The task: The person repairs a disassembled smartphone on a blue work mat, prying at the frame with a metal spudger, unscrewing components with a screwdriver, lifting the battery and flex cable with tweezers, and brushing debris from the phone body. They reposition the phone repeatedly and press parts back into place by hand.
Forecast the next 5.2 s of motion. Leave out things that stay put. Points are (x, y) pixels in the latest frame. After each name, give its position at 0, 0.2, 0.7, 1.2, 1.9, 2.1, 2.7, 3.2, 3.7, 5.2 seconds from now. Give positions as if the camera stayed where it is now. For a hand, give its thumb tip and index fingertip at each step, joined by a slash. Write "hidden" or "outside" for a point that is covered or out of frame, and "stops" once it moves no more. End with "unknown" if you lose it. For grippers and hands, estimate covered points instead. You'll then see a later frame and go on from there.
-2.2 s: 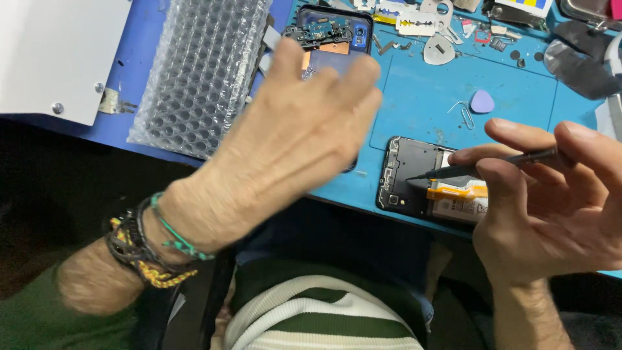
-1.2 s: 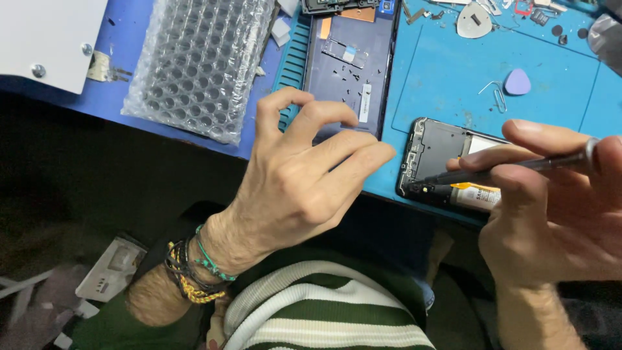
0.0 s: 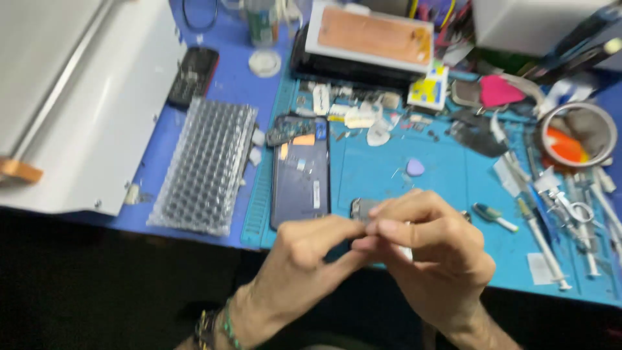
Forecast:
dark precision screwdriver: hidden hidden hidden (382, 261) (376, 247) (380, 258) (453, 226) (448, 228) (460, 228) (343, 177)
narrow metal bracket strip: (356, 208) (356, 208) (356, 208) (356, 208) (356, 208) hidden hidden hidden (329, 188) hidden
left hand: (372, 254)/(367, 235) (359, 260)/(372, 246) (380, 264)/(364, 250) (368, 267)/(378, 241) (346, 255)/(341, 250) (343, 255)/(344, 249) (341, 248)/(338, 259) (343, 247)/(343, 251) (308, 201)/(308, 209) (312, 174)/(312, 175)
right hand: (362, 248)/(391, 240) (362, 265)/(369, 235) (360, 269)/(363, 240) (375, 251)/(374, 234) (392, 239)/(376, 223) (378, 253)/(398, 246) (471, 217)/(475, 198) (462, 221)/(491, 189) (468, 216)/(474, 199) (323, 198)/(325, 188)

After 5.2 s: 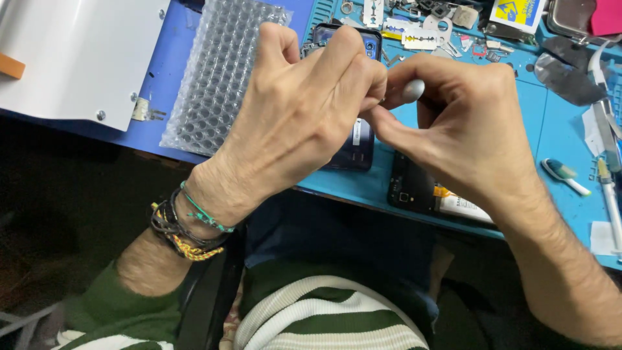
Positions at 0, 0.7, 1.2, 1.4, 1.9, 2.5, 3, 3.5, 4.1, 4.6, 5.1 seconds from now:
dark precision screwdriver: (408, 92) (442, 79) (379, 57) (456, 114) (587, 210) (527, 205) (517, 219) (498, 214) (499, 208) (491, 216) (501, 210)
narrow metal bracket strip: hidden (388, 112) (331, 106) stops
left hand: (375, 80)/(376, 79) (336, 81)/(341, 75) (305, 73)/(310, 37) (304, 94)/(298, 66) (407, 214)/(425, 149) (411, 216)/(427, 145) (480, 236)/(500, 197) (468, 229)/(489, 196) (430, 214)/(452, 182) (437, 200)/(434, 193) (433, 195)/(433, 193)
right hand: (376, 117)/(383, 104) (397, 86)/(426, 58) (330, 88)/(341, 57) (453, 27)/(480, 68) (616, 219)/(598, 191) (557, 196)/(535, 187) (508, 246)/(564, 214) (530, 204)/(547, 190) (493, 219)/(529, 198) (511, 214)/(528, 202) (526, 216)/(537, 190)

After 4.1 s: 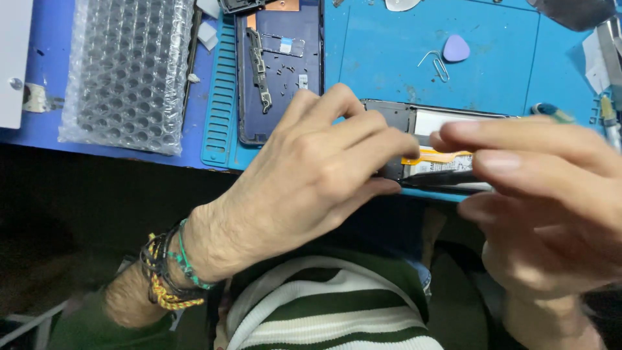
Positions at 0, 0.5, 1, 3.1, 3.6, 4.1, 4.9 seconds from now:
dark precision screwdriver: (465, 177) (456, 189) (468, 179) (554, 168) (564, 149) (573, 133) (565, 174)
opened smartphone body with battery and orange flex cable: (439, 146) (439, 146) (439, 146) (439, 146) (439, 146) (439, 146) (422, 150)
left hand: (391, 188)/(409, 150) (396, 171)/(393, 163) (392, 166)/(392, 163) (405, 154)/(399, 156) (253, 40)/(232, 30) (384, 179)/(353, 103) (401, 230)/(346, 119)
right hand: (462, 187)/(501, 160) (480, 181)/(500, 166) (499, 181)/(510, 148) outside/(589, 118) unknown

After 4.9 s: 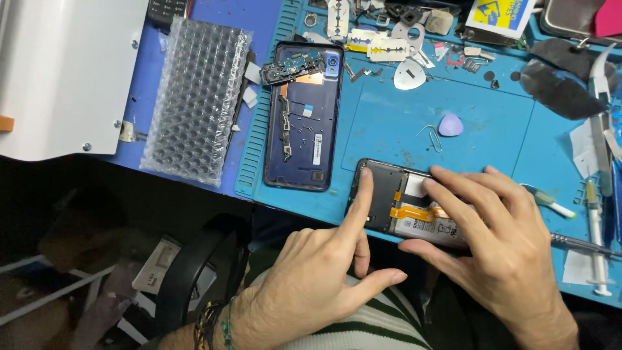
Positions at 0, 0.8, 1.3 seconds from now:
opened smartphone body with battery and orange flex cable: (428, 206) (421, 198) (416, 197)
left hand: (397, 273)/(363, 171) (356, 240)/(368, 164) (335, 222)/(374, 166)

